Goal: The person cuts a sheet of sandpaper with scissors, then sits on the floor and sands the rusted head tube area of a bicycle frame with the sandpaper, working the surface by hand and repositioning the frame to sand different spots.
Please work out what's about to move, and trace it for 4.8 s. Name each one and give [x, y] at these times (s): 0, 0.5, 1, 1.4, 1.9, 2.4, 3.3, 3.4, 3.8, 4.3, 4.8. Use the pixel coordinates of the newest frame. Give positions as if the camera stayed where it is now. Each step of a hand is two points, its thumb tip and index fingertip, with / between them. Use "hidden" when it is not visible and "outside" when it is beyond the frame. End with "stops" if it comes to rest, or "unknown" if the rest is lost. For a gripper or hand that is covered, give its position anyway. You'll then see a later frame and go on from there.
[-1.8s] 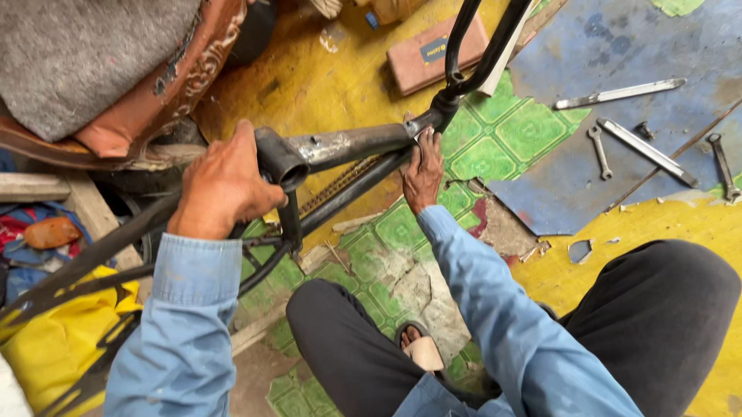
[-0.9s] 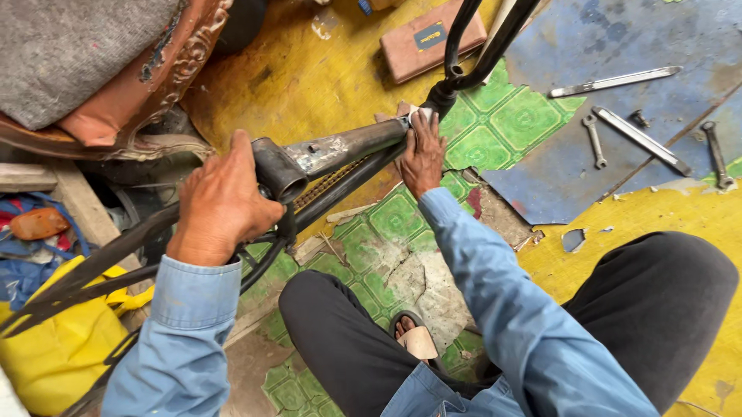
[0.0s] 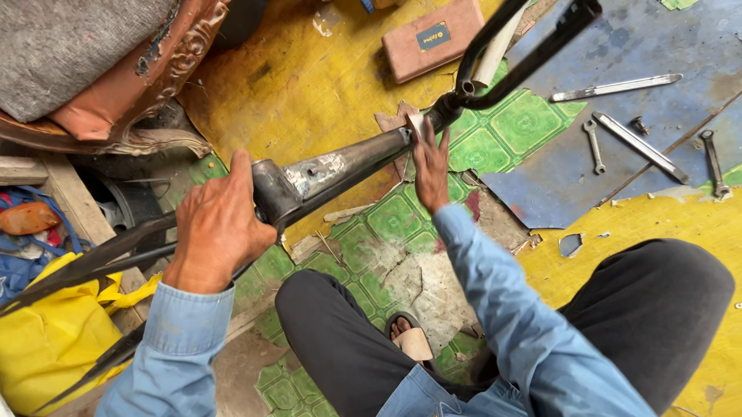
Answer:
black bicycle frame with fork: [336, 168] [335, 177] [340, 178] [332, 184] [345, 198] [347, 200] [338, 193] [329, 193] [331, 193] [333, 185] [350, 171]
small piece of sandpaper: [415, 122] [406, 125] [406, 128] [340, 160] [355, 169] [362, 168] [346, 171] [330, 154] [344, 182] [348, 163] [329, 180]
left hand: [255, 222]/[239, 172] [254, 230]/[249, 183] [275, 229]/[270, 165] [274, 229]/[265, 170] [294, 244]/[293, 193] [294, 251]/[285, 194] [296, 247]/[266, 184] [294, 248]/[262, 182] [290, 246]/[257, 181] [289, 241]/[254, 170] [279, 236]/[252, 181]
right hand: [413, 125]/[406, 102] [413, 127]/[400, 115] [402, 145]/[391, 125] [353, 185]/[341, 162] [363, 195]/[342, 183] [365, 201]/[346, 188] [351, 204]/[338, 172] [349, 206]/[335, 173] [351, 203]/[337, 164] [349, 210]/[343, 170] [347, 212]/[335, 178]

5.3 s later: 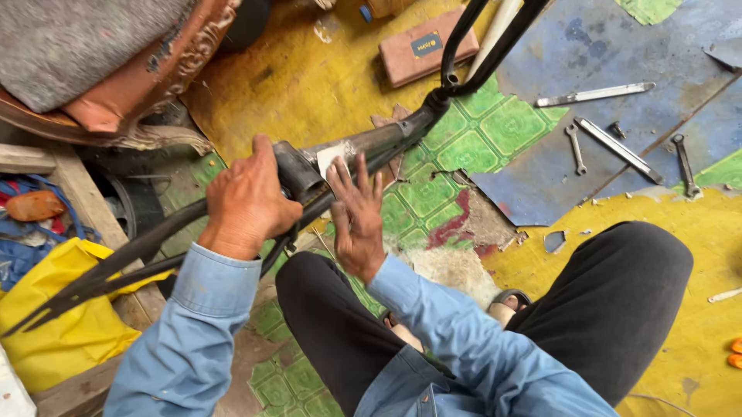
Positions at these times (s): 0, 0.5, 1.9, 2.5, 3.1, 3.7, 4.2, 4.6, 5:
black bicycle frame with fork: [354, 148] [330, 162] [353, 151] [355, 150] [355, 149] [345, 159] [347, 164] [347, 172] [323, 185]
small piece of sandpaper: [332, 159] [334, 132] [324, 147] [318, 132] [322, 131] [360, 143] [322, 161] [327, 181] [341, 158]
left hand: [285, 206]/[260, 157] [283, 209]/[262, 159] [301, 205]/[284, 139] [311, 208]/[294, 143] [315, 207]/[295, 144] [302, 207]/[280, 149] [288, 219]/[286, 164] [281, 223]/[283, 168] [258, 224]/[262, 177]
right hand: [351, 184]/[341, 153] [353, 168]/[338, 147] [340, 180]/[327, 152] [337, 168]/[327, 151] [339, 171]/[329, 150] [372, 172]/[357, 144] [353, 181]/[330, 167] [354, 192]/[331, 185] [351, 185]/[334, 165]

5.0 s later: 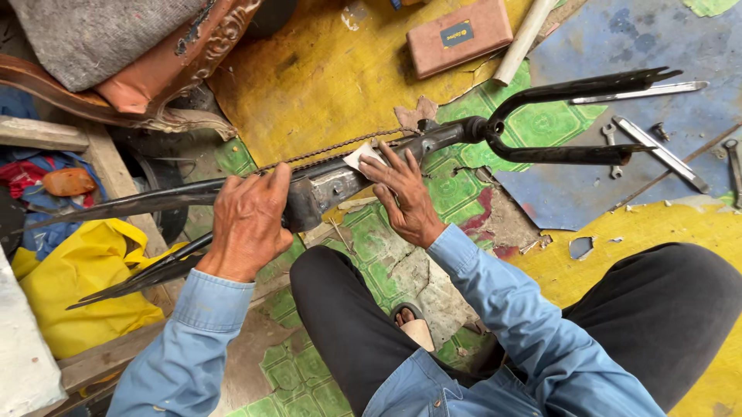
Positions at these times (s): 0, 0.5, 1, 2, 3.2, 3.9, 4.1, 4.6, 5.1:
black bicycle frame with fork: [343, 185] [357, 180] [375, 170] [490, 106] [491, 114] [485, 117] [488, 123] [528, 101] [526, 106]
small piece of sandpaper: [363, 158] [360, 146] [385, 140] [512, 72] [523, 84] [495, 100] [497, 105] [483, 122] [473, 121]
left hand: [275, 222]/[281, 175] [297, 232]/[296, 172] [311, 210]/[303, 172] [452, 142]/[434, 95] [478, 139]/[469, 106] [477, 139]/[463, 110] [482, 147]/[459, 105] [492, 145]/[469, 112] [478, 141]/[464, 106]
right hand: [372, 186]/[355, 164] [380, 153]/[366, 147] [399, 125]/[386, 139] [507, 63]/[508, 68] [513, 112]/[514, 87] [510, 112]/[501, 95] [514, 118]/[503, 106] [486, 140]/[484, 129] [478, 151]/[476, 133]

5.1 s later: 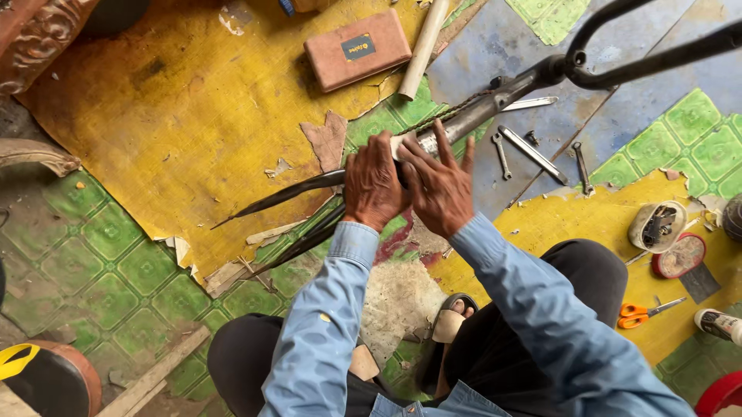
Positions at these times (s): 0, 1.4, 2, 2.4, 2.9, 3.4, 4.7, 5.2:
black bicycle frame with fork: [446, 131] [439, 125] [425, 130] [423, 132] [427, 135] [427, 113] [410, 124] [419, 124]
small piece of sandpaper: [398, 146] [416, 128] [471, 90] [422, 110] [438, 107] [471, 79] [421, 98] [384, 143]
left hand: [404, 165]/[389, 132] [405, 170]/[381, 121] [401, 160]/[375, 111] [402, 167]/[377, 121] [405, 168]/[381, 126] [394, 145]/[366, 104] [375, 123]/[373, 124] [369, 112]/[360, 103]
right hand: [407, 177]/[400, 157] [436, 149]/[432, 123] [453, 119]/[444, 99] [438, 131]/[430, 108] [449, 127]/[438, 113] [463, 101]/[464, 74] [416, 132]/[413, 114] [394, 157]/[385, 134]

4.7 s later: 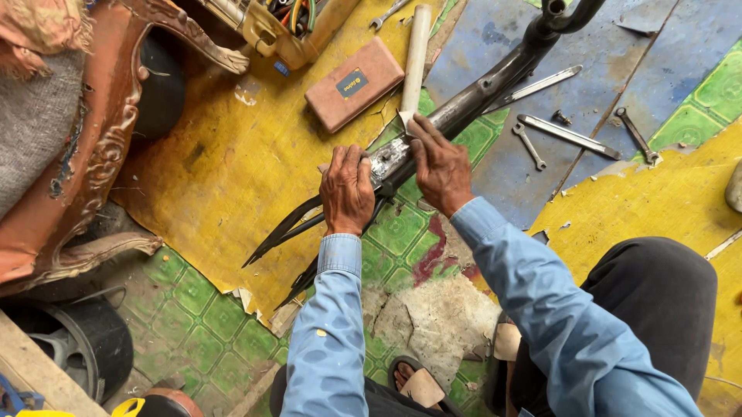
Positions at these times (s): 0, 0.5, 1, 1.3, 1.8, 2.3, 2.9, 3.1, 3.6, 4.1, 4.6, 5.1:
black bicycle frame with fork: [400, 151] [408, 148] [416, 144] [418, 148] [417, 153] [416, 148] [409, 149] [408, 149] [405, 153] [408, 155] [417, 150] [413, 146]
small piece of sandpaper: [408, 120] [376, 176] [359, 163] [362, 168] [369, 179] [368, 167] [359, 175] [349, 185] [343, 190] [372, 170] [366, 161] [361, 166]
left hand: [364, 159]/[364, 159] [354, 152]/[348, 143] [340, 154]/[342, 151] [334, 157]/[340, 152] [337, 160]/[342, 154] [330, 154]/[343, 147] [375, 200]/[345, 181] [372, 202]/[344, 176] [374, 202]/[331, 177] [379, 204]/[336, 183] stops
right hand: [411, 155]/[405, 138] [388, 187]/[376, 166] [381, 195]/[369, 175] [379, 195]/[368, 174] [390, 203]/[377, 181] [382, 193]/[371, 171] [374, 207]/[366, 181] [365, 208]/[352, 183] [378, 216]/[352, 194] [386, 196]/[378, 172] [383, 190]/[372, 169] [377, 194]/[367, 168]

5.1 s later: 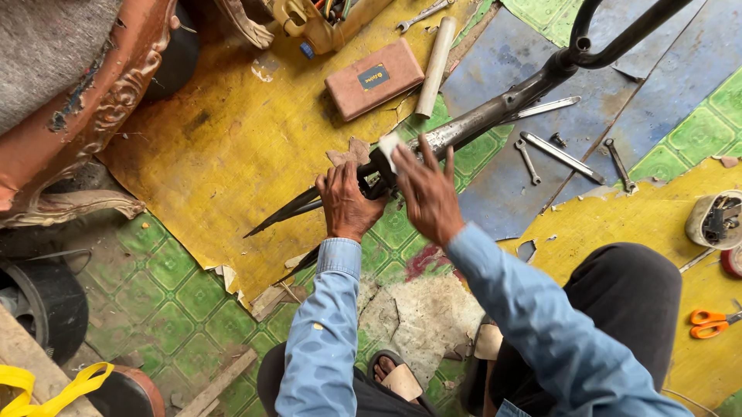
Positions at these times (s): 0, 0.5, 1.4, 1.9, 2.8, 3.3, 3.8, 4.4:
black bicycle frame with fork: [438, 139] [430, 143] [433, 142] [443, 136] [423, 147] [427, 142] [431, 134] [428, 150]
small piece of sandpaper: [390, 148] [371, 172] [389, 161] [391, 135] [422, 121] [421, 125] [475, 92] [423, 135]
right hand: [401, 176]/[394, 152] [386, 192]/[377, 169] [398, 178]/[387, 158] [406, 171]/[399, 153] [432, 149]/[421, 139] [444, 141]/[434, 116] [471, 119]/[457, 97] [441, 140]/[428, 137]

